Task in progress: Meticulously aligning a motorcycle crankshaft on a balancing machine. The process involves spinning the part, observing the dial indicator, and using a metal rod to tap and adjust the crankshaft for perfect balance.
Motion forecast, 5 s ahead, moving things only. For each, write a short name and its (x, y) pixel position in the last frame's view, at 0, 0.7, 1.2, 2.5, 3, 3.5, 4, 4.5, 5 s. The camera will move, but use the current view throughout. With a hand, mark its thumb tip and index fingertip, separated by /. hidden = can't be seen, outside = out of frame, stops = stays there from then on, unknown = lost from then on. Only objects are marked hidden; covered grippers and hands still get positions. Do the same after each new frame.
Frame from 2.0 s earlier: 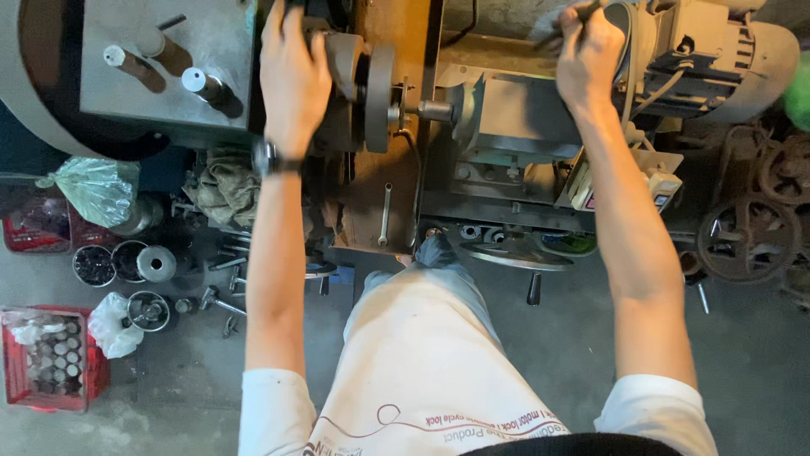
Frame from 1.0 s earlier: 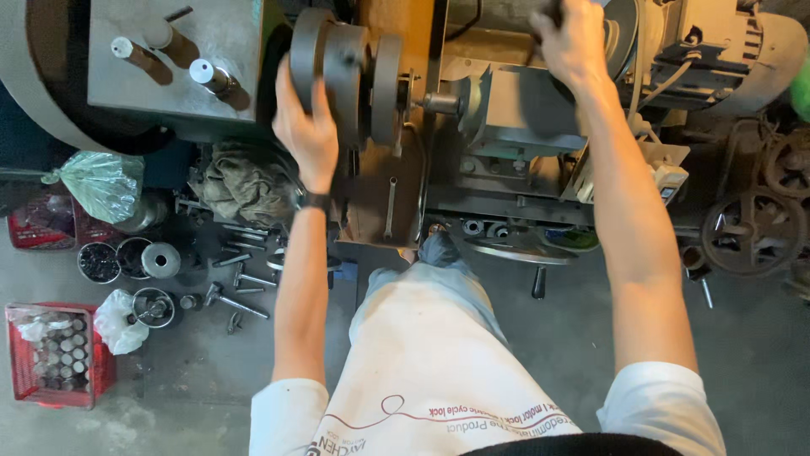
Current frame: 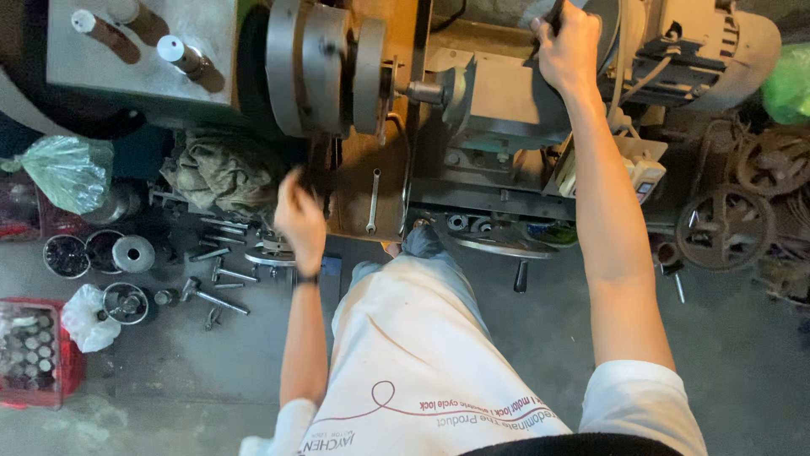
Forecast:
dark metal rod: (552, 18) (552, 21) (556, 17) (527, 15) (398, 14) (551, 8) (561, 13) (564, 17) (568, 12)
small chrome handwheel: (278, 257) (285, 255) hidden (303, 248) stops
left hand: (296, 198)/(285, 180) (278, 258)/(262, 264) outside (304, 86)/(270, 59) outside/(285, 5) (301, 83)/(268, 60) (306, 42)/(273, 7) (311, 140)/(276, 123) (306, 15)/outside
right hand: (538, 15)/(548, 34) (540, 20)/(544, 32) (545, 14)/(542, 26) outside outside (553, 11)/(549, 13) (550, 19)/(546, 22) (560, 14)/(553, 16) (559, 8)/(555, 18)

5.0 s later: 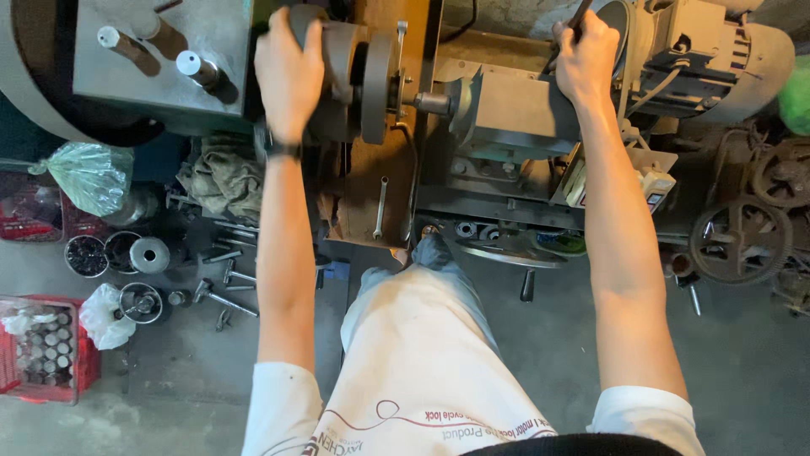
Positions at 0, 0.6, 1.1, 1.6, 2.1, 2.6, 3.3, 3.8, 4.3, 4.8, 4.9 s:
dark metal rod: (573, 25) (564, 30) (404, 22) (563, 8) (568, 33) (575, 29) (574, 20) (404, 17) (494, 24) (580, 31) (580, 30)
left hand: (316, 30)/(284, 13) (317, 30)/(302, 5) (325, 13)/(299, 28) (310, 66)/(283, 43) (311, 97)/(291, 74) (312, 141)/(276, 123) (327, 11)/(306, 4) (327, 14)/(299, 31) (311, 94)/(280, 71) (325, 18)/(302, 4) (326, 22)/(296, 19)
right hand: (564, 21)/(560, 31) (557, 29)/(557, 32) outside outside/(550, 8) (557, 30)/(558, 40) (568, 30)/(558, 34) (565, 19)/(559, 16) outside unknown

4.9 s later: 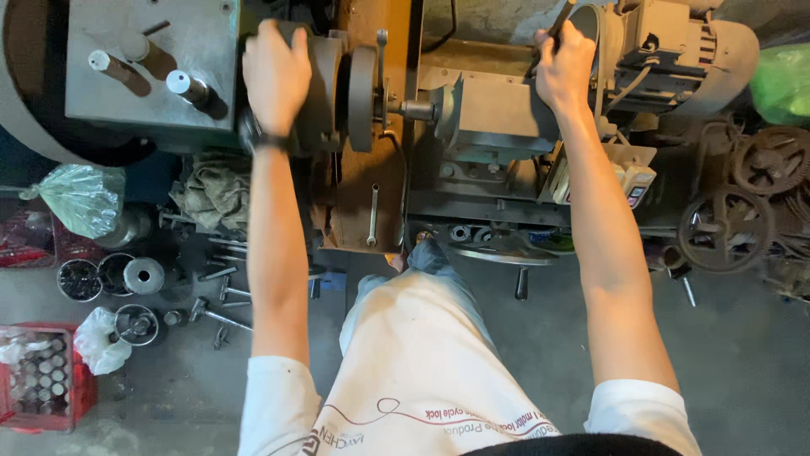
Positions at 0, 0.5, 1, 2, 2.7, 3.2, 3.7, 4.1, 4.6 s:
small chrome handwheel: (313, 272) (313, 272) (287, 268) (313, 271) (287, 269) (292, 267) (296, 267) (296, 267) (286, 268)
left hand: (309, 31)/(280, 30) (269, 271)/(238, 276) (285, 268)/(267, 276) (298, 71)/(271, 52) (279, 266)/(252, 285) (291, 262)/(255, 262) unknown
right hand: (554, 32)/(541, 33) (550, 32)/(540, 35) (551, 31)/(542, 42) (551, 20)/(551, 42) (550, 28)/(545, 45) (547, 26)/(547, 48) (554, 19)/(556, 45) (549, 24)/(550, 48) (548, 27)/(545, 45)

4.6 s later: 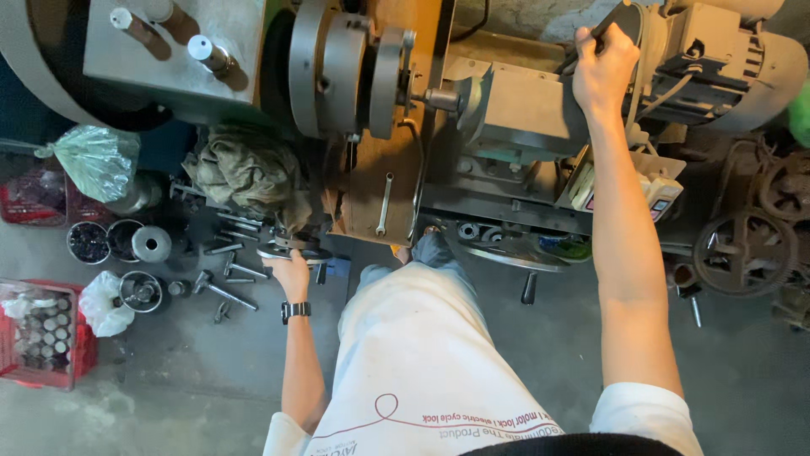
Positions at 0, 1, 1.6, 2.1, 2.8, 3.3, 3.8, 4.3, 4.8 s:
dark metal rod: (595, 34) (597, 31) (598, 30) (595, 33) (420, 15) (576, 7) (583, 30) stops
small chrome handwheel: (294, 253) (307, 244) stops
left hand: (294, 254)/(261, 260) (323, 34)/(298, 19) (335, 13)/outside (333, 70)/(301, 38) (340, 1)/(314, 20) (322, 52)/(296, 28) (327, 43)/(309, 18) (320, 129)/(285, 107) (351, 15)/outside
right hand: (587, 27)/(581, 46) (589, 21)/(588, 44) (586, 23)/(586, 49) (587, 27)/(581, 46) outside outside/(581, 7) (575, 35)/(565, 40) (584, 28)/(580, 45) (580, 23)/(577, 29)

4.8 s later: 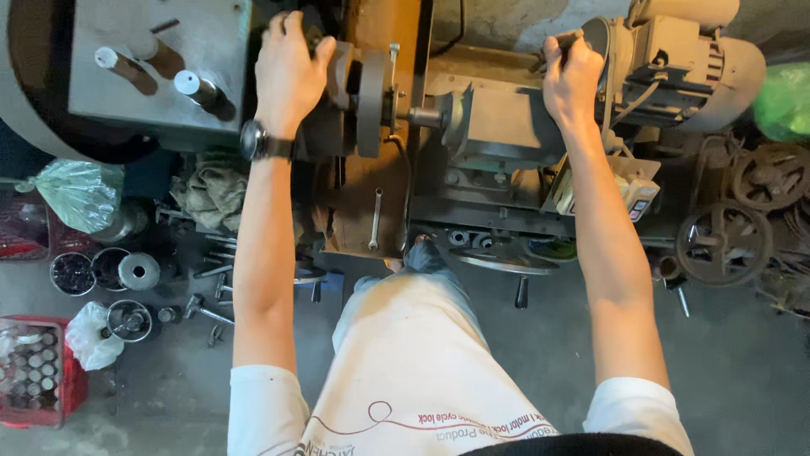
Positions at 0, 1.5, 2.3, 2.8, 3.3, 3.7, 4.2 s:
dark metal rod: (561, 44) (562, 56) (489, 32) (398, 47) (527, 21) (552, 42) (573, 35)
left hand: (333, 41)/(301, 12) (310, 46)/(295, 26) (317, 49)/(296, 25) (318, 33)/(293, 47) (308, 86)/(276, 63) (306, 140)/(287, 122) (308, 137)/(273, 116)
right hand: (552, 40)/(549, 45) (551, 47)/(547, 67) (531, 11)/(512, 11) (393, 8)/(390, 21) (515, 6)/(518, 12) (542, 49)/(538, 56) (574, 35)/(563, 37)

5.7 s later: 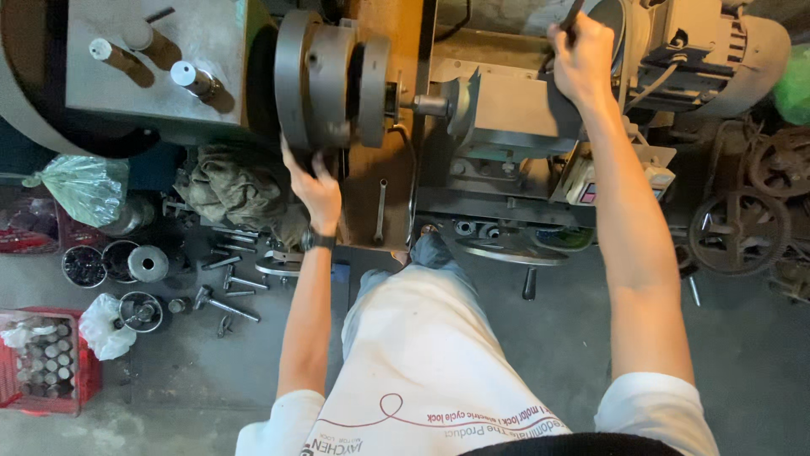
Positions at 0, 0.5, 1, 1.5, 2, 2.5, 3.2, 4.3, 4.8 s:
dark metal rod: (567, 25) (567, 27) (420, 21) (401, 27) (570, 24) (578, 29) (576, 29) hidden (570, 36)
left hand: (314, 164)/(281, 141) (305, 70)/(269, 40) (309, 28)/(285, 16) (312, 24)/(284, 25) (309, 143)/(272, 126) unknown
right hand: (561, 23)/(550, 28) (562, 24)/(553, 31) outside outside (562, 18)/(555, 28) (574, 30)/(562, 35) (572, 31)/(559, 36) unknown

